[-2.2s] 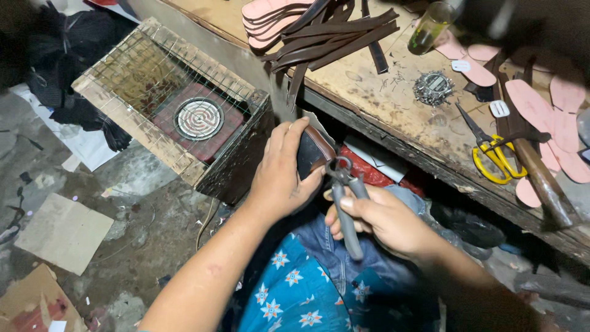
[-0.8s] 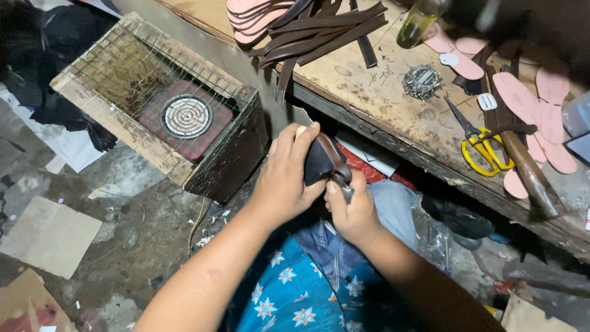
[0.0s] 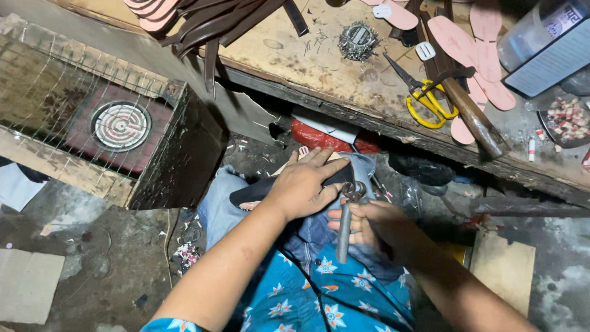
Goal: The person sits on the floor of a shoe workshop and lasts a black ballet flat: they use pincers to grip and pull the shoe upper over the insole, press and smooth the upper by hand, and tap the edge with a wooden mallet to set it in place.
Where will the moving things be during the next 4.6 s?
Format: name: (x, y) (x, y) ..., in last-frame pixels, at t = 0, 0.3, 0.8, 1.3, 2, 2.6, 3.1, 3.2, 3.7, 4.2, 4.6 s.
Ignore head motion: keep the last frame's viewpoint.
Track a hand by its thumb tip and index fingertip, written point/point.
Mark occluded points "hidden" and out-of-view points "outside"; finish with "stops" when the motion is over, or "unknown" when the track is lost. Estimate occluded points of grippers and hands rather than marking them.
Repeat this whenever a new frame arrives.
black ballet flat on a wooden last: (291, 183) (296, 187) (298, 184) (303, 183) (303, 210) (303, 226) (295, 227) (290, 225) (270, 221) (290, 233) (296, 241)
metal pincers: (349, 219) (367, 233) (351, 239) (372, 234) (376, 249) (364, 263) stops
left hand: (340, 191)/(346, 159) (338, 198)/(350, 168) (340, 191)/(349, 158) (346, 191)/(354, 158) (316, 154)/(313, 129) (311, 182)/(303, 166) (298, 195)/(300, 177) (294, 197)/(299, 180) (259, 203)/(269, 188) (282, 232)/(294, 199) (295, 239)/(301, 211)
right hand: (355, 205)/(341, 208) (353, 226)/(350, 228) (355, 228)/(337, 216) (363, 215)/(347, 222) (366, 262)/(368, 236) (323, 179)/(319, 159) (317, 173)/(311, 162) (320, 170)/(310, 159) (294, 212)/(290, 200) (318, 190)/(300, 160) (321, 202)/(306, 170)

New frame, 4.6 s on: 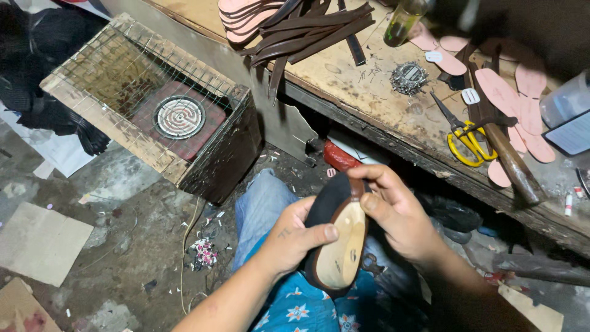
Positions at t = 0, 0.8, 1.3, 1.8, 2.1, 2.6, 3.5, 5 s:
black ballet flat on a wooden last: (336, 233) (339, 199) (338, 203) (343, 200) (338, 200) (337, 192) (319, 193) (311, 201)
metal pincers: (387, 277) (387, 277) (387, 277) (387, 277) (387, 277) (387, 277) (387, 277) (319, 241)
wooden-handled hammer: (510, 157) (510, 157) (496, 146) (350, 209) (436, 149) (502, 154) stops
left hand: (337, 230)/(342, 210) (285, 171)/(301, 164) (285, 162)/(302, 170) (296, 160)/(308, 167) (289, 161)/(303, 172) (296, 173)/(304, 180) (304, 191)/(302, 175) (287, 228)/(294, 205)
right hand: (367, 201)/(353, 174) (427, 164)/(441, 141) (474, 171)/(481, 168) (353, 232)/(360, 216) (429, 170)/(445, 143) (419, 187)/(429, 158) (345, 182)/(348, 170) (320, 250)/(324, 238)

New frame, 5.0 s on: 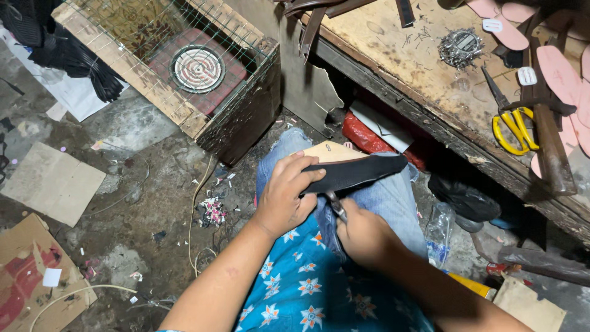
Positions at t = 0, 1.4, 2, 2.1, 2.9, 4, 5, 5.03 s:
black ballet flat on a wooden last: (339, 170) (354, 169) (360, 167) (358, 167) (359, 161) (362, 165) (362, 172) (362, 172)
metal pincers: (341, 212) (364, 199) (389, 195) (387, 195) (381, 204) (400, 199) (406, 244) (406, 244)
wooden-handled hammer: (550, 143) (550, 143) (550, 143) (550, 143) (550, 143) (550, 143) (442, 181) (442, 185)
left hand: (310, 194)/(320, 172) (333, 184)/(334, 154) (351, 183)/(353, 150) (350, 182)/(351, 151) (370, 169)/(361, 145) (392, 169)/(365, 151) (370, 185)/(380, 169) (370, 185)/(379, 169)
right hand: (339, 221)/(344, 210) (365, 213)/(372, 203) (386, 206)/(395, 198) (383, 202)/(392, 195) (380, 197)/(362, 186) (393, 210)/(397, 186) (440, 205)/(440, 206) (437, 207)/(438, 208)

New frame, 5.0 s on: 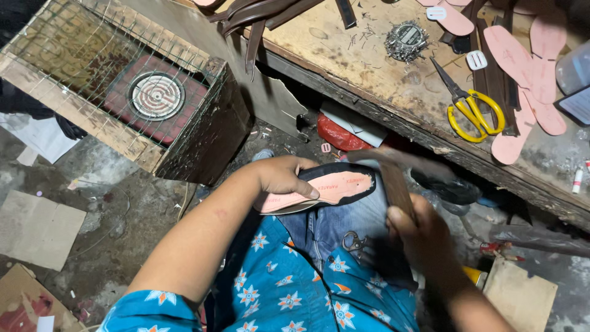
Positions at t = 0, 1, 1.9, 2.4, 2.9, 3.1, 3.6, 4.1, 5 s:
black ballet flat on a wooden last: (315, 188) (307, 184) (296, 193) (351, 169) (322, 188) (316, 189) (316, 191) (315, 191) (316, 183)
metal pincers: (376, 255) (376, 255) (376, 255) (386, 261) (397, 267) (387, 243) (373, 216) (367, 215) (362, 200)
wooden-handled hammer: (398, 189) (368, 206) (494, 115) (495, 126) stops
left hand: (323, 201)/(334, 182) (286, 197)/(299, 175) (263, 215)/(260, 175) (343, 174)/(341, 142) (319, 192)/(325, 175) (341, 197)/(342, 170) (334, 206)/(344, 180) (335, 204)/(343, 179) (346, 185)/(342, 162)
right hand: (398, 212)/(400, 211) (348, 210)/(356, 200) (475, 138)/(504, 124) (340, 233)/(345, 196) (368, 266)/(372, 248) (381, 239)/(371, 222) (365, 226)/(375, 210) (359, 222)/(374, 213) (368, 213)/(373, 206)

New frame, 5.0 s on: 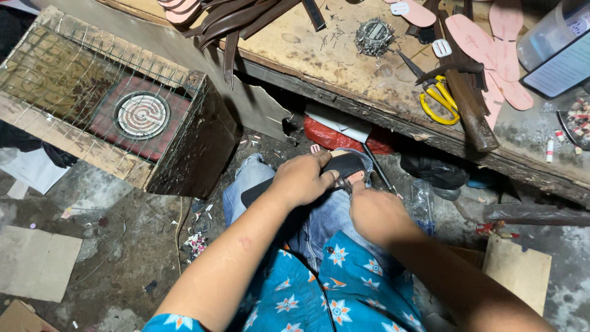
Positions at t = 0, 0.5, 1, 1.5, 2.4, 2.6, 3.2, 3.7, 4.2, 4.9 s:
black ballet flat on a wooden last: (306, 178) (305, 176) (311, 181) (301, 187) (271, 185) (269, 185) (269, 183) (280, 194) (284, 190) (285, 184)
metal pincers: (353, 191) (361, 184) (349, 194) (320, 227) (295, 210) (293, 209) (280, 206) (287, 222) (293, 217) (294, 206)
left hand: (334, 176)/(329, 155) (336, 173)/(323, 154) (303, 197)/(309, 156) (286, 209)/(284, 173) (272, 210)/(266, 175) (270, 209)/(264, 176) (266, 209)/(266, 174) (260, 216)/(271, 185) (270, 206)/(271, 179) (275, 195)/(283, 174)
right hand: (359, 202)/(363, 195) (357, 200)/(367, 187) (344, 204)/(350, 190) (310, 225)/(303, 221) (299, 221)/(293, 189) (296, 220)/(293, 191) (277, 210)/(278, 193) (302, 232)/(301, 221) (305, 224)/(304, 216) (306, 214)/(303, 204)

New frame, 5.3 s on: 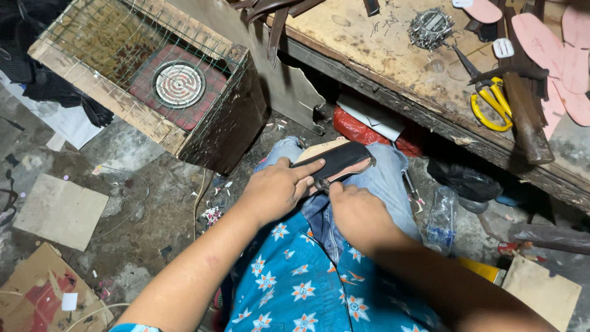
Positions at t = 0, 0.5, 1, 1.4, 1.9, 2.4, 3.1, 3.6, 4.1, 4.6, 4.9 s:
metal pincers: (329, 190) (330, 189) (335, 184) (340, 183) (340, 182) (344, 207) (350, 198) (350, 195) (388, 243) stops
wooden-handled hammer: (525, 113) (525, 113) (525, 113) (525, 113) (525, 113) (525, 113) (525, 113) (525, 113) (525, 113) (531, 102) (402, 189)
left hand: (310, 181)/(320, 161) (314, 177)/(322, 157) (316, 174)/(323, 152) (320, 171)/(322, 151) (322, 169)/(322, 145) (321, 171)/(321, 147) (325, 169)/(319, 147) (331, 166)/(314, 153) (341, 163)/(317, 160) (299, 193)/(293, 172) (300, 190)/(305, 177)
right hand: (341, 201)/(341, 193) (344, 195)/(345, 188) (342, 191)/(345, 184) (347, 190)/(349, 183) (354, 189)/(355, 178) (332, 196)/(328, 197) (333, 187)/(332, 180) (355, 205)/(354, 181) (410, 207)/(415, 179) (515, 129)/(540, 124) (410, 211)/(416, 196)

